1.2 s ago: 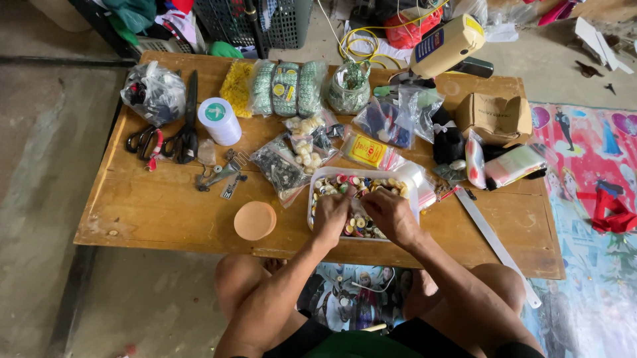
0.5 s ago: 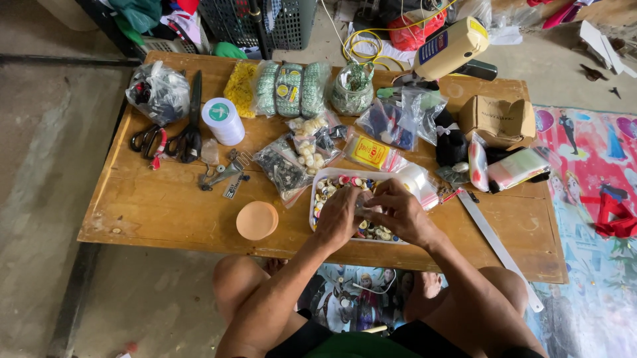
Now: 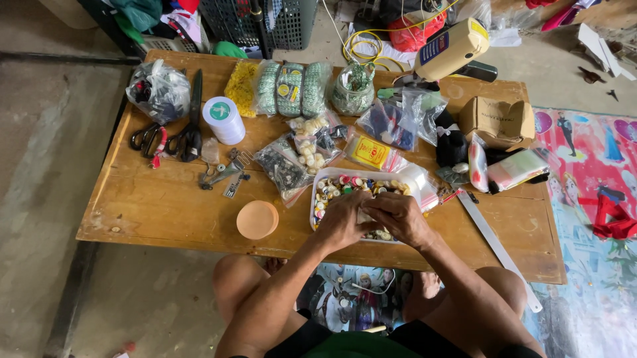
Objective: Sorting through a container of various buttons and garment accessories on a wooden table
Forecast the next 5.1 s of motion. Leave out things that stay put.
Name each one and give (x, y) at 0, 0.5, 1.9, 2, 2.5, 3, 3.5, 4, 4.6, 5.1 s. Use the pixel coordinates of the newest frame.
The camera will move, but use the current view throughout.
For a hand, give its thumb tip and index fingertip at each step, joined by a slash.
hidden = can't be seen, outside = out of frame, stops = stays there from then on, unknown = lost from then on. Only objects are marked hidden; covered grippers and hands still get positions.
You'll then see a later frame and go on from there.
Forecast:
small clear plastic zip bag: (364, 213) (362, 206) (344, 201) (345, 201) (352, 202) (359, 205) (344, 191) (342, 191) (346, 196) (346, 197)
left hand: (377, 223)/(372, 206) (371, 215)/(370, 194) (360, 213)/(354, 193) (360, 213)/(354, 193) (366, 216)/(361, 198) (369, 218)/(366, 197) (359, 200)/(349, 182) (358, 204)/(347, 183) (360, 208)/(353, 188) (359, 209)/(351, 189)
right hand: (367, 210)/(363, 208) (362, 212)/(353, 198) (366, 206)/(366, 203) (367, 206)/(368, 201) (374, 198)/(377, 190) (369, 207)/(367, 199) (383, 212)/(379, 206) (380, 204)/(380, 202) (366, 220)/(368, 215) (375, 214)/(374, 208)

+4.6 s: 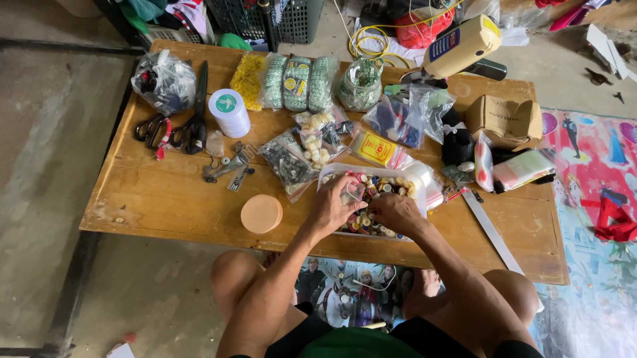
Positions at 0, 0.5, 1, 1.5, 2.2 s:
small clear plastic zip bag: (352, 192) (352, 193) (355, 196) (358, 198) (362, 201)
right hand: (370, 217)/(372, 212) (380, 211)/(379, 205) (382, 203)/(382, 197) (385, 197)/(386, 190) (370, 201)/(371, 196)

